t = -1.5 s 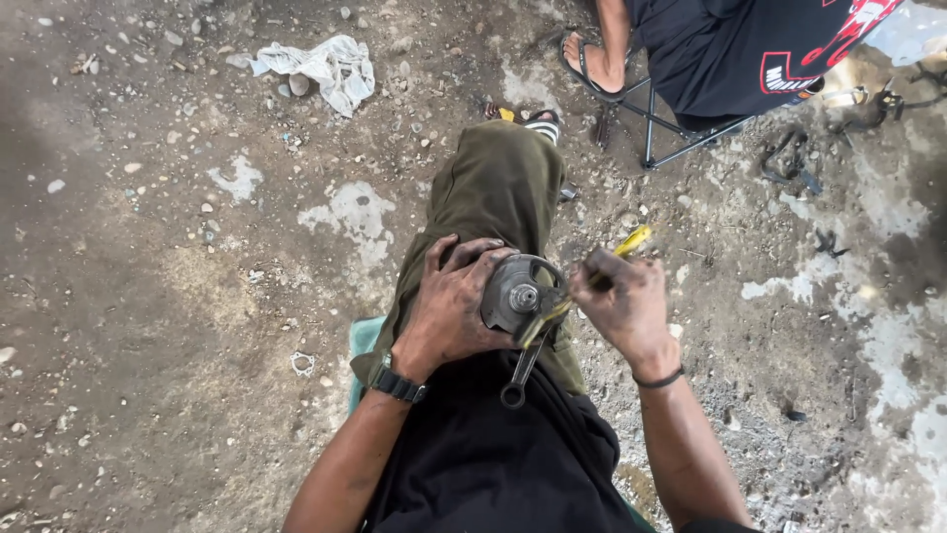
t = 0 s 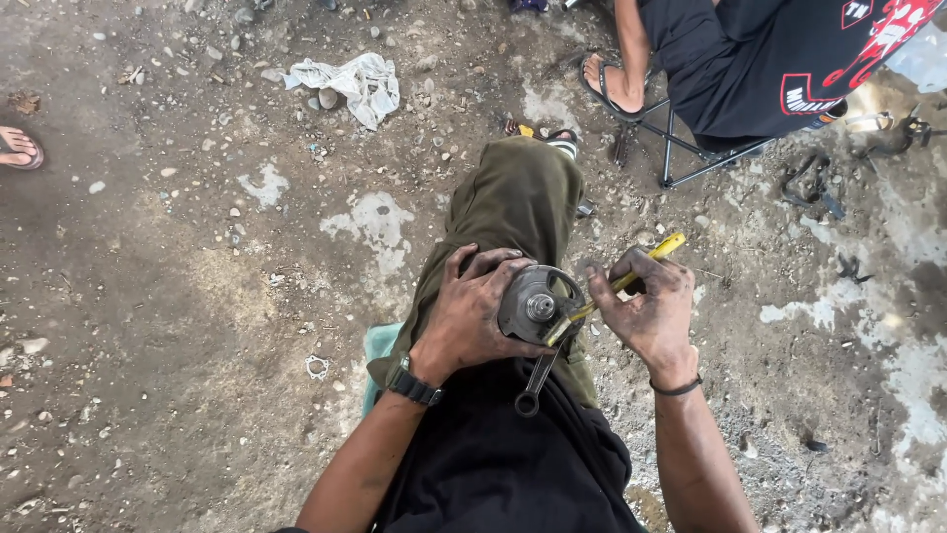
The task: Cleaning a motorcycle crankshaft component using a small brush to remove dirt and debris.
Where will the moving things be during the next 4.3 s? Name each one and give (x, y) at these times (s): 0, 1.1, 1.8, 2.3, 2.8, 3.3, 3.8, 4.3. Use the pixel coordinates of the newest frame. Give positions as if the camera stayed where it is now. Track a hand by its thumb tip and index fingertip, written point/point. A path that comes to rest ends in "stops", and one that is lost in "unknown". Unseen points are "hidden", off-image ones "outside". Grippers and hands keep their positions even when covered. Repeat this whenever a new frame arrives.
small yellow brush: (616, 287) (607, 291) (611, 289) (628, 278) (616, 277) (632, 269) (608, 275) (616, 273)
right hand: (599, 271)/(611, 289) (594, 270)/(604, 286) (598, 273)/(610, 283) (618, 263)/(619, 272) (610, 268)/(609, 275) (615, 257)/(615, 261) (595, 266)/(600, 272) (599, 263)/(604, 270)

